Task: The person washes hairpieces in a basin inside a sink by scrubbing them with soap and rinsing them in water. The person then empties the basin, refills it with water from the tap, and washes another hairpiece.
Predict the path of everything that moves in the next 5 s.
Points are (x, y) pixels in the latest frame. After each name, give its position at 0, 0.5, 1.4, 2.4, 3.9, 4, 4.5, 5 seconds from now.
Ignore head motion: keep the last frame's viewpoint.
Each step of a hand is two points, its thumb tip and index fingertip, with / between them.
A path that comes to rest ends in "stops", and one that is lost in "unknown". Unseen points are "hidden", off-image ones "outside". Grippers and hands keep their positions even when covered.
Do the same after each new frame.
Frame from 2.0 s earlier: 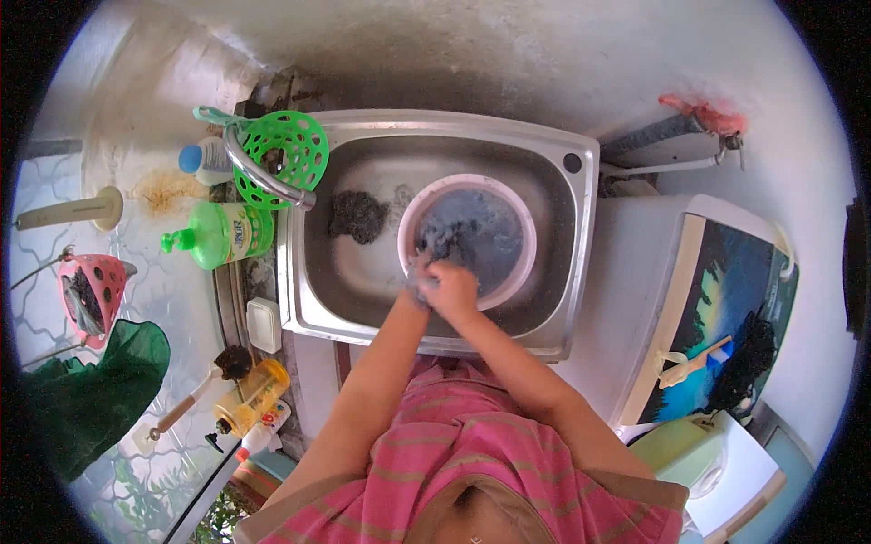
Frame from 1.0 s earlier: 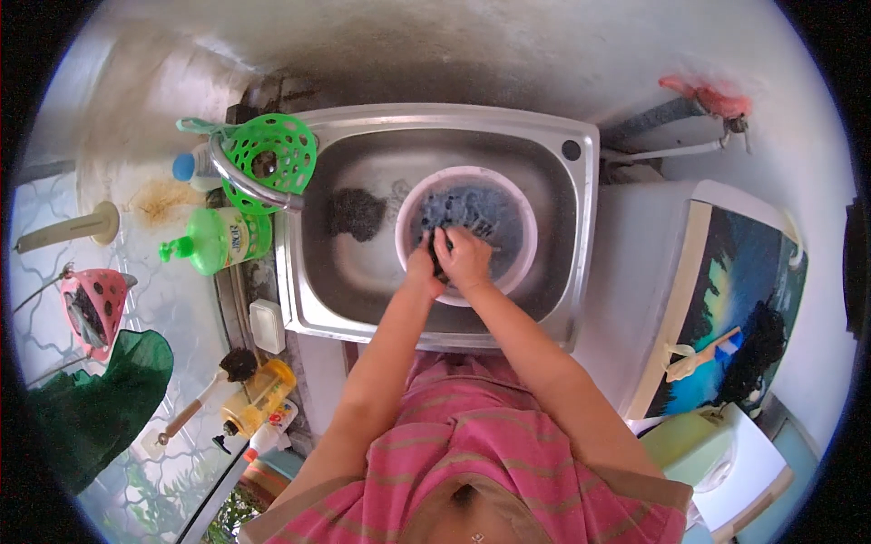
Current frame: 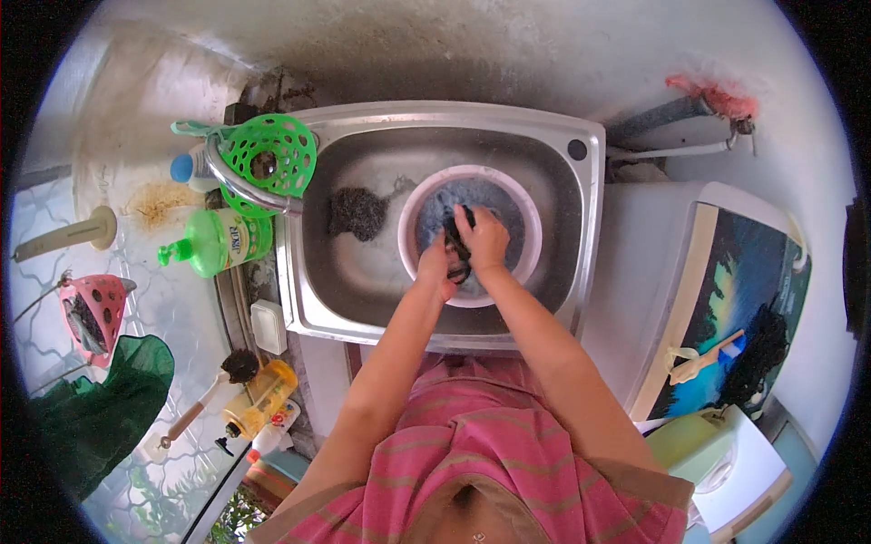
pink plastic basin: (470, 235) (470, 235) (470, 235) (470, 235) (475, 239) (478, 241) (470, 255) (466, 245)
small black hairpiece: (457, 245) (431, 248) (491, 271) hidden (377, 302) (380, 300) (382, 297) (386, 303)
left hand: (437, 233)/(454, 233) (413, 219)/(440, 224) (514, 310)/(512, 295) (508, 299)/(498, 296) (339, 283)/(356, 291) (340, 278)/(358, 288) (343, 276)/(359, 284) (350, 281)/(363, 293)
right hand: (459, 210)/(475, 227) (428, 259)/(436, 254) (512, 242)/(480, 241) (487, 257)/(457, 258) (521, 262)/(524, 261) (527, 261)/(532, 257) (521, 265)/(533, 234) (517, 272)/(517, 233)

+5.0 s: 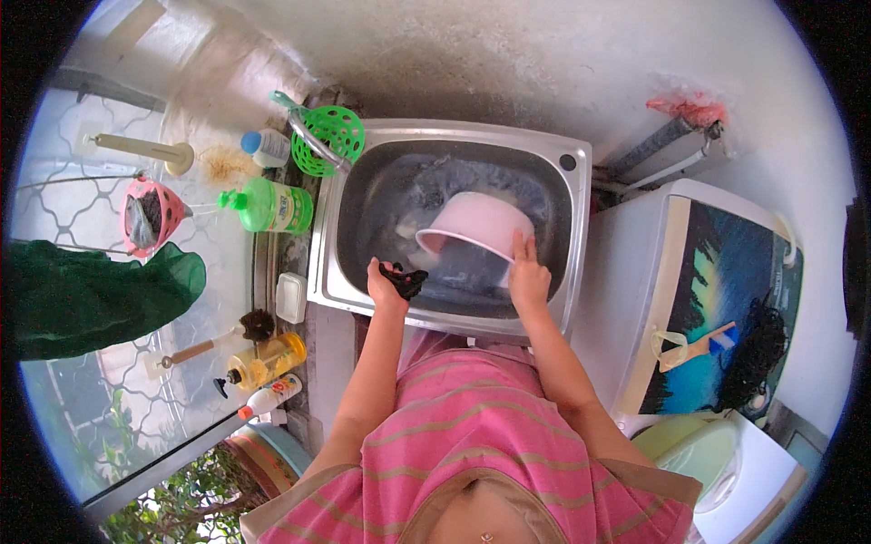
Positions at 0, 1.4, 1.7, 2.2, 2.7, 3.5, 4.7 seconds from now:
pink plastic basin: (476, 238) (446, 231) (468, 237) (417, 257) (436, 226) (441, 221) (412, 202)
small black hairpiece: (403, 280) hidden (367, 190) (346, 203) (338, 238) (398, 270) (376, 262)
left hand: (375, 257)/(385, 267) (335, 155)/(337, 142) (367, 153)/(360, 152) (341, 166)/(346, 178) (327, 201)/(334, 219) (390, 229)/(401, 241) (375, 260)/(362, 268)
right hand: (519, 267)/(520, 231) (485, 274)/(482, 275) (501, 281)/(497, 284) (468, 283)/(465, 291) (476, 266)/(476, 271) (484, 241)/(498, 224) (400, 251)/(398, 248)

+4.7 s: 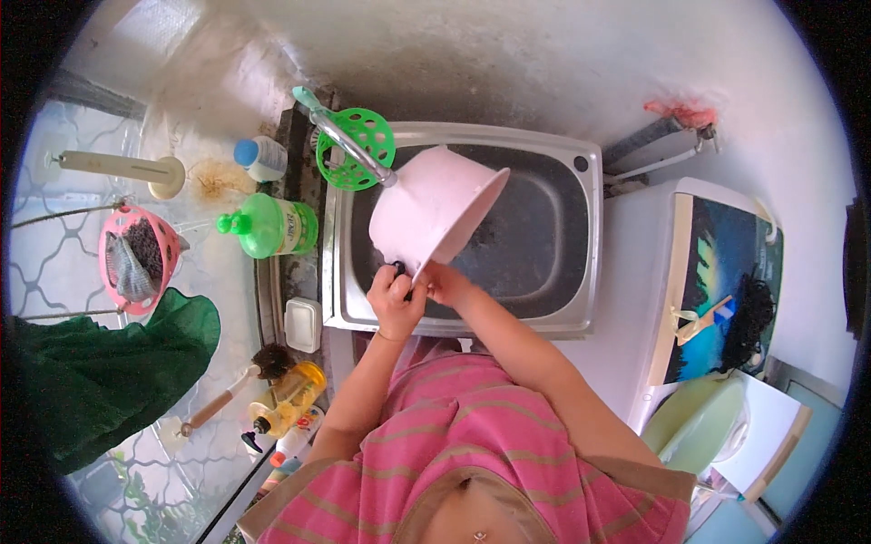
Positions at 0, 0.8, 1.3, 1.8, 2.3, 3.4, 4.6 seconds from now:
pink plastic basin: (435, 211) (508, 204) (528, 214) (465, 218) (469, 236) (478, 241) (523, 258)
small black hairpiece: (401, 277) (429, 285) (439, 265) (425, 269) (451, 235) (484, 229) (484, 229)
steel wool scourer: hidden (464, 225) (464, 225) hidden hidden (385, 228) (439, 239)
left hand: (415, 277)/(405, 288) (424, 252)/(424, 259) (424, 234)/(431, 240) (410, 241)/(415, 246) (423, 217)/(440, 211) (400, 240)/(393, 233) (437, 231)/(449, 222)
right hand: (419, 262)/(413, 258) (549, 254)/(566, 226) (552, 263)/(573, 229) (506, 251)/(520, 227) (495, 272)/(495, 270) (512, 283)/(510, 282) (582, 266)/(583, 265)

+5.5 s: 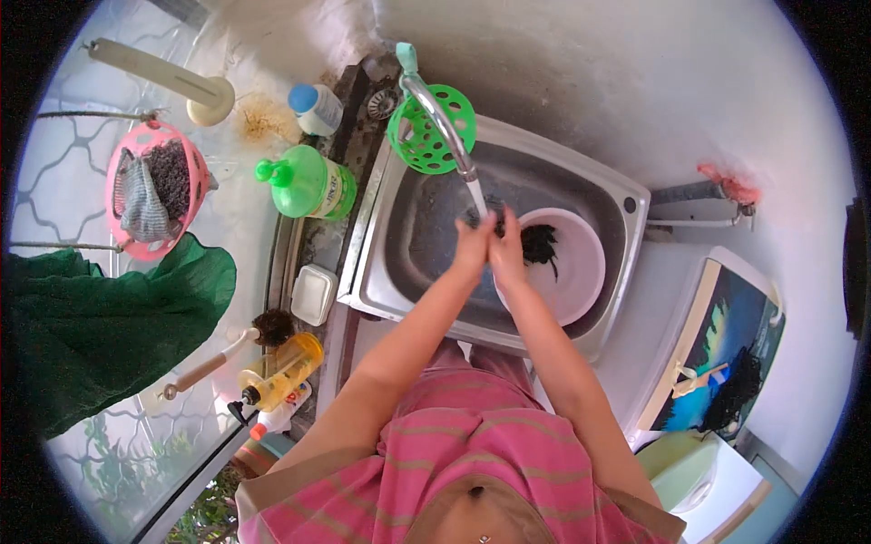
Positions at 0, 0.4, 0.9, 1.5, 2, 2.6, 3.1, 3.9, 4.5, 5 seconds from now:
pink plastic basin: (551, 267) (551, 267) (550, 268) (507, 245) stops
steel wool scourer: (483, 222) (427, 216) (412, 235) (334, 238) (328, 246) stops
large black stringy hairpiece: (735, 389) (735, 389) (735, 389) (735, 389) (735, 389) (735, 389) (735, 378) (756, 347) (731, 324) (629, 295)
left hand: (484, 213)/(478, 214) (434, 225)/(417, 207) (407, 242)/(399, 220) (338, 241)/(319, 242) (395, 240)/(363, 225) (520, 263)/(525, 254) (544, 289)/(545, 285) (599, 286)/(600, 285) (727, 306)/(716, 291) (617, 279)/(623, 256)
right hand: (496, 221)/(504, 205) (489, 247)/(490, 236) (547, 283)/(558, 272) (537, 282)/(550, 275) (535, 294)/(535, 288) (732, 355)/(739, 354) (750, 372)/(741, 408) (759, 347)/(764, 360) (735, 322)/(741, 327) (628, 296)/(649, 282)

